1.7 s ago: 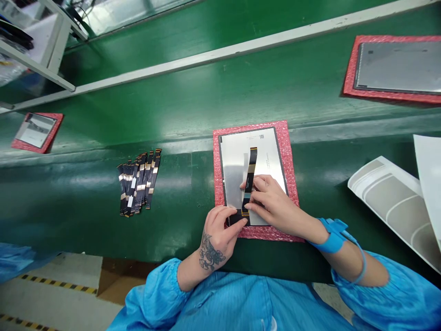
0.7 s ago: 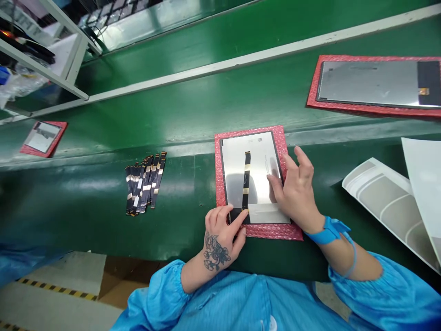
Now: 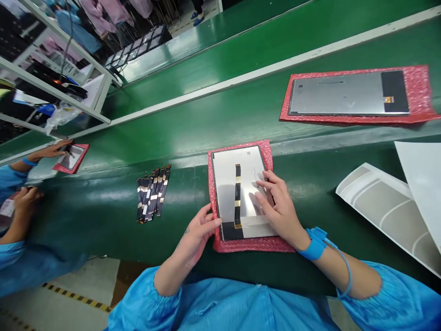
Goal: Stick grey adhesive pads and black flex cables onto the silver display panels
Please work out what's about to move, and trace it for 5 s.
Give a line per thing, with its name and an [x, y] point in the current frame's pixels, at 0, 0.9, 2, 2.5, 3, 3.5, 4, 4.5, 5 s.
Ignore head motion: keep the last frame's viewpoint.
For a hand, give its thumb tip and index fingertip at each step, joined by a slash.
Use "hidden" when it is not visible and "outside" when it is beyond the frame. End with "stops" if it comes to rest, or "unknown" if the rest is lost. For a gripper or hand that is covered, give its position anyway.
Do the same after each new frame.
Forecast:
silver display panel on red bubble wrap: [244, 193] [157, 136] stops
black flex cable: [238, 196] [183, 128] stops
silver display panel on red bubble wrap: [349, 95] [349, 95] [284, 110] [270, 134] [253, 162] [249, 215] [247, 210] stops
white backing sheet with grey pads: [422, 184] [422, 184] [422, 184] [422, 184] [422, 184] [422, 184] [422, 184] outside [424, 204]
left hand: [223, 221]/[221, 204] [168, 100]/[165, 96] [223, 218]/[230, 219] [224, 217]/[231, 219] [216, 204]/[224, 195] [226, 221]/[223, 201] [310, 234]/[322, 223] outside outside
right hand: [256, 195]/[254, 185] [255, 196]/[252, 186] [322, 117]/[334, 121] unknown

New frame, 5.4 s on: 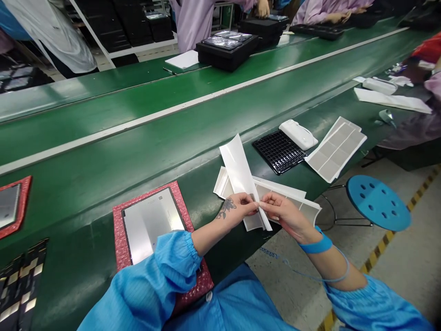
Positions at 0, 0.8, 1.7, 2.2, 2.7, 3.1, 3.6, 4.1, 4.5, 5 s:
grey adhesive pad: [252, 200] [233, 196] [172, 208] [172, 207] [172, 205] [156, 226] [146, 237] [131, 240] [141, 235] [146, 240]
left hand: [262, 204]/[253, 208] [229, 201]/[223, 203] [168, 220]/[168, 204] unknown
right hand: [258, 202]/[264, 205] [266, 194]/[272, 196] [177, 240]/[177, 237] [167, 221]/[162, 225] [179, 212]/[179, 216] [161, 228]/[169, 230] [153, 241]/[160, 242] [145, 257]/[151, 254] [143, 249]/[154, 245] [154, 243]/[164, 249]

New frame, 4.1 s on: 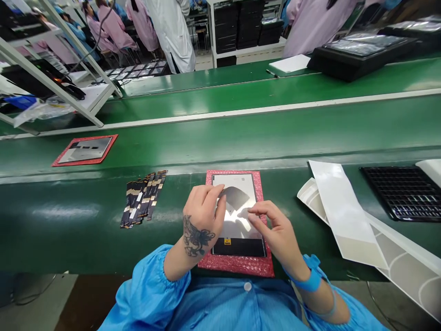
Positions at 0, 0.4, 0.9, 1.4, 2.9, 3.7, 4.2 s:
grey adhesive pad: [236, 197] [242, 197] [243, 202] [240, 219] [248, 243] stops
left hand: [224, 197]/[228, 189] [228, 200]/[237, 187] [227, 203]/[236, 195] [225, 215]/[222, 195] [232, 242]/[229, 250] stops
right hand: [249, 214]/[250, 215] [243, 208]/[245, 210] [252, 208]/[255, 218] [259, 228]/[260, 237] [264, 248]/[266, 254] stops

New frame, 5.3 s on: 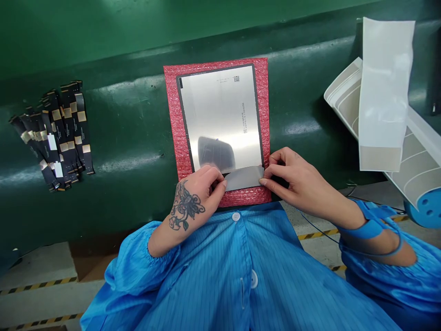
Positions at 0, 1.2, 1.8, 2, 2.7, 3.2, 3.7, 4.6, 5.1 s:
grey adhesive pad: [244, 178] [244, 178] [244, 178] [244, 178] [245, 178] [244, 178] [245, 177] [250, 176] [240, 167]
left hand: [222, 180]/[222, 188] [222, 181]/[221, 188] [222, 180]/[221, 188] [222, 181]/[221, 188] [222, 181]/[221, 187] [223, 180]/[222, 187] [224, 180]/[220, 187] [239, 200]/[237, 175] [239, 201]/[231, 170]
right hand: [264, 178]/[267, 184] [263, 178]/[267, 184] [264, 177]/[267, 185] [263, 178]/[267, 184] [264, 177]/[266, 184] [263, 178]/[266, 184] [264, 178]/[268, 184] [224, 216]/[228, 177] [239, 194]/[257, 161]

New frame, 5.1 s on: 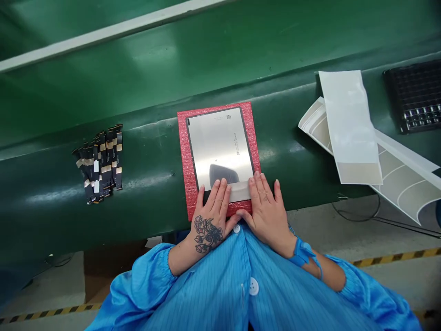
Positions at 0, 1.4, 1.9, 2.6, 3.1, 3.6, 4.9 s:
black flex cable: hidden hidden [126, 161] [183, 153] [223, 141] [224, 145] [216, 152]
left hand: [238, 213]/[229, 185] [165, 186]/[169, 180] [115, 176]/[109, 179] [195, 179]/[191, 185] [210, 178]/[214, 174] [215, 189]/[218, 182] [211, 191]/[218, 188]
right hand: [237, 207]/[249, 177] [259, 202]/[243, 184] unknown

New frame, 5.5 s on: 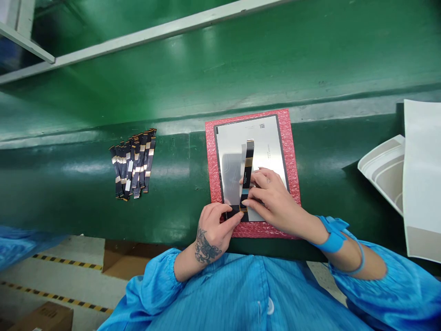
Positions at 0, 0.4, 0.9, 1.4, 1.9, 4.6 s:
white backing sheet with grey pads: [423, 179] [423, 179] [423, 179] [423, 179] [423, 179] outside
left hand: [233, 217]/[242, 214] [234, 218]/[242, 214] [233, 218]/[243, 213] [234, 223]/[245, 210] [222, 229]/[213, 202] unknown
right hand: [244, 198]/[247, 204] [243, 200]/[248, 205] [243, 201]/[247, 206] [243, 200]/[246, 201] [278, 184]/[293, 157] outside

